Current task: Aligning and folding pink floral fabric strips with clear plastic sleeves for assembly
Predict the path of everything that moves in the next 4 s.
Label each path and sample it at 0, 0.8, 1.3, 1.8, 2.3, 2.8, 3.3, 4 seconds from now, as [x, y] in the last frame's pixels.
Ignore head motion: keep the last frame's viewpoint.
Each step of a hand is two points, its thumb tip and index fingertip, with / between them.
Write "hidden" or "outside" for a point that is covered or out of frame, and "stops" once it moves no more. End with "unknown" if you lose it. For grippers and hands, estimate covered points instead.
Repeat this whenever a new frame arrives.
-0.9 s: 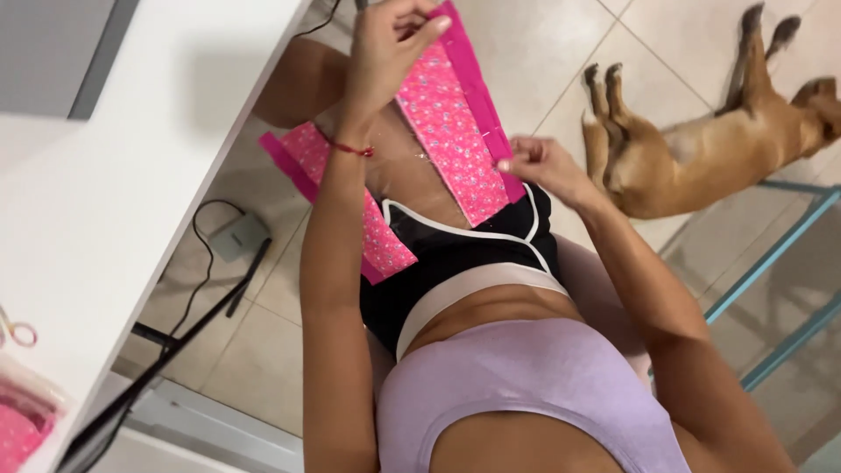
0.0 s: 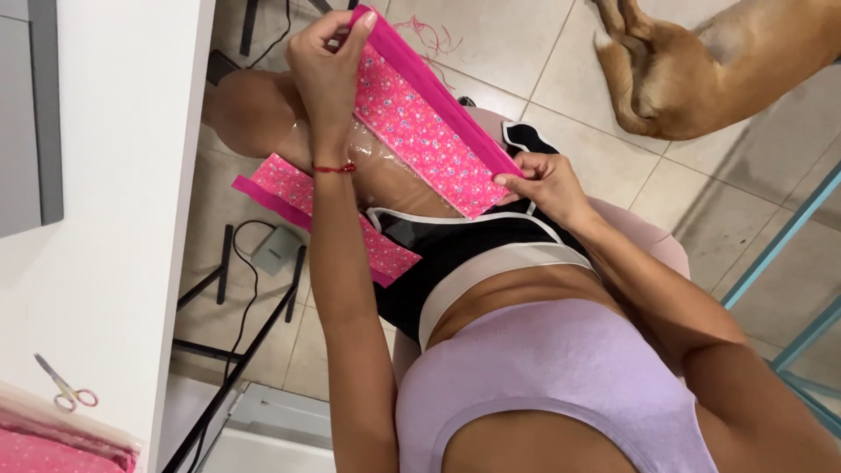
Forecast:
pink floral fabric panel with clear plastic window: [374, 175] [379, 172] [377, 162] [379, 161] [378, 165] [390, 163] [392, 177] [310, 270]
left hand: [372, 10]/[374, 29] [289, 229]/[291, 208] [319, 238]/[316, 220] [353, 257]/[350, 236] [382, 266]/[368, 241] [393, 267]/[373, 241] [331, 244]/[323, 227] [252, 394]/[240, 374]
right hand: [498, 180]/[503, 183] [438, 82]/[429, 83] [436, 70]/[439, 66] [436, 69]/[436, 65] [449, 92]/[432, 83] [492, 143]/[474, 127] [458, 90]/[448, 69] [374, 149]/[363, 124]

